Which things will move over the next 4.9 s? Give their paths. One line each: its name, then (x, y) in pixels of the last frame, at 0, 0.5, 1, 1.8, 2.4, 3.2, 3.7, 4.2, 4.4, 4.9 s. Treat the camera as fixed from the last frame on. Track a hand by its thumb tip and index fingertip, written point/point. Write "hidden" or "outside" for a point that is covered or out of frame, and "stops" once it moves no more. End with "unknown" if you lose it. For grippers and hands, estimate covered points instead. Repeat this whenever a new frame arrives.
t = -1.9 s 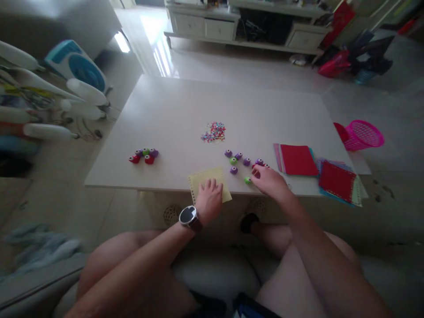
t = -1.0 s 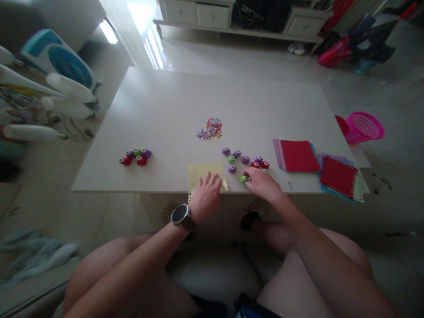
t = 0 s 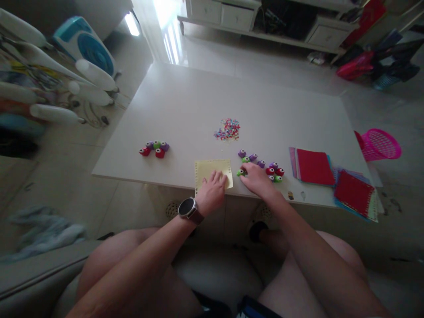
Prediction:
green craft punch: (241, 172) (236, 174) (236, 173) (232, 178) (232, 177) hidden hidden (231, 174) (233, 174) (241, 172)
right hand: (242, 175)/(241, 173) (237, 177)/(236, 174) (236, 177)/(237, 175) (234, 176)/(233, 175) (232, 176)/(231, 175) (233, 177)/(232, 175) (232, 177)/(232, 175) (229, 178)/(230, 171) (236, 177)/(231, 174) (241, 174)/(235, 171)

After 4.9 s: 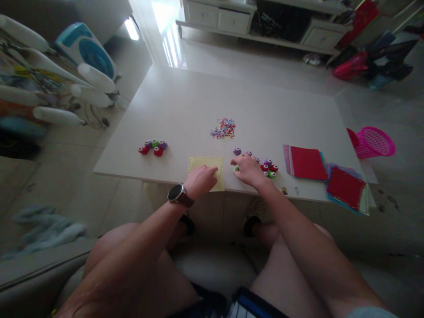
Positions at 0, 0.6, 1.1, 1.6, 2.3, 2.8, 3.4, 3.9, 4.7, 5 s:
green craft punch: (237, 169) (237, 170) (237, 171) (237, 171) (189, 157) (179, 153) (166, 148) stops
left hand: (214, 178)/(217, 173) (212, 176)/(215, 172) (214, 177)/(216, 175) (220, 177)/(222, 171) (192, 159)/(193, 157) (186, 158)/(184, 156) (193, 159)/(190, 153) (220, 188)/(222, 177) (214, 186)/(223, 179) (214, 186)/(223, 179)
right hand: (236, 171)/(231, 168) (231, 165)/(225, 156) (244, 168)/(237, 165) (242, 171)/(236, 169) (222, 174)/(218, 169) (222, 193)/(219, 189) (231, 174)/(228, 173) (250, 167)/(245, 162) (250, 161)/(247, 159) (253, 159)/(250, 153)

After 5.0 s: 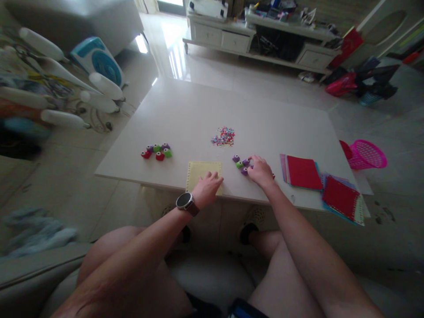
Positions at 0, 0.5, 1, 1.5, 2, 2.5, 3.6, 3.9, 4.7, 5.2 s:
purple craft punch: (246, 163) (245, 163) (244, 158) (231, 176) (230, 177) (229, 177) (225, 177) (224, 176) (225, 178) (231, 172)
left hand: (213, 192)/(221, 185) (212, 191)/(221, 185) (214, 190)/(217, 188) (215, 187)/(217, 187) (216, 188)/(217, 187) (217, 191)/(218, 187) (211, 185)/(218, 182) (208, 187)/(223, 175) (206, 186)/(223, 175) (208, 184)/(219, 174)
right hand: (251, 167)/(248, 161) (242, 165)/(243, 163) (243, 161)/(241, 161) (230, 178)/(230, 177) (228, 180)/(228, 177) (227, 181)/(226, 178) (224, 177)/(223, 177) (224, 177)/(222, 177) (224, 178)/(223, 176) (232, 174)/(230, 172)

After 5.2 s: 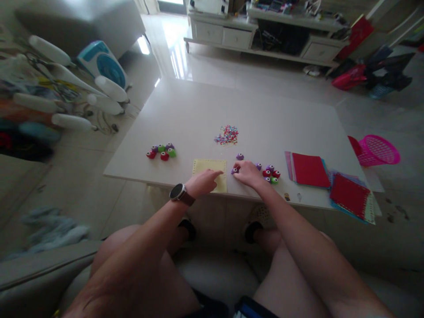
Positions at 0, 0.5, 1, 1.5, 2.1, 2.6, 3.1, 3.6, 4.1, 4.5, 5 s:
yellow paper sheet: (209, 175) (206, 176) (206, 176) (207, 172) (211, 172) (210, 157) (213, 160) (214, 170) stops
purple craft punch: (235, 170) (237, 172) (237, 173) (238, 174) (238, 173) (240, 171) (240, 172) (238, 172) (233, 166) (225, 169) (190, 164)
left hand: (213, 183)/(223, 173) (213, 180)/(218, 173) (213, 179)/(218, 174) (214, 181)/(220, 175) (215, 184)/(221, 184) (216, 165)/(222, 161) (220, 168)/(225, 158) (227, 182)/(222, 173) (223, 179)/(224, 175) (228, 170)/(225, 170) (188, 162)/(187, 161)
right hand: (236, 173)/(234, 171) (238, 175)/(231, 170) (235, 172)/(229, 161) (239, 176)/(233, 172) (240, 175)/(235, 173) (238, 172)/(236, 170) (241, 175)/(237, 172) (241, 174)/(235, 169) (235, 170)/(230, 163) (226, 171)/(224, 166) (229, 174)/(224, 171)

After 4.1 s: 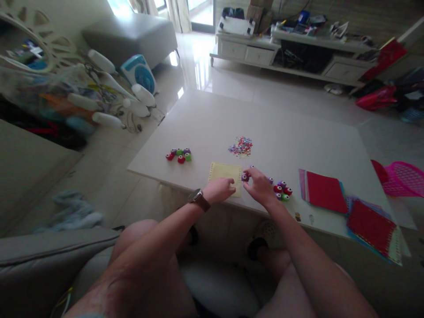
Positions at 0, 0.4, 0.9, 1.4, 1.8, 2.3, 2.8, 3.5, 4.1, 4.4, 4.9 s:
purple craft punch: (245, 177) (237, 179) (203, 170) (193, 159) (189, 156) stops
red craft punch: (278, 188) (278, 188) (278, 188) (278, 188) (278, 188) (278, 188) (273, 185) (247, 188) (243, 188) stops
left hand: (234, 189)/(234, 185) (240, 180)/(236, 179) (202, 168)/(200, 167) (207, 169)/(203, 163) (220, 176)/(219, 169) (231, 195)/(237, 186) (226, 197)/(234, 193) (231, 193)/(233, 194) (233, 201)/(234, 195) (231, 200)/(234, 195) (229, 198)/(233, 195)
right hand: (246, 181)/(242, 174) (237, 181)/(236, 175) (239, 185)/(235, 180) (240, 186)/(236, 184) (245, 183)/(242, 182) (282, 184)/(279, 181) (275, 188)/(270, 187) (244, 190)/(244, 188) (243, 192)/(241, 190) (241, 189)/(241, 189) (240, 188)/(239, 187)

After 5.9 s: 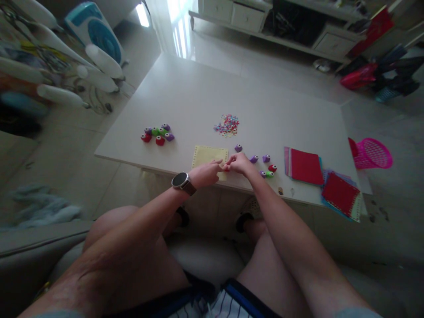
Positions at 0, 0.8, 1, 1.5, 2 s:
red craft punch: (227, 167) (236, 161) (237, 164) (236, 165) hidden
left hand: (214, 178)/(227, 170) (212, 173)/(220, 168) (213, 172)/(218, 166) (213, 171)/(217, 168) (210, 157)/(214, 154)
right hand: (225, 169)/(225, 168) (236, 163)/(235, 163) (238, 165)/(235, 161) (236, 165)/(227, 156) (227, 170)/(223, 168)

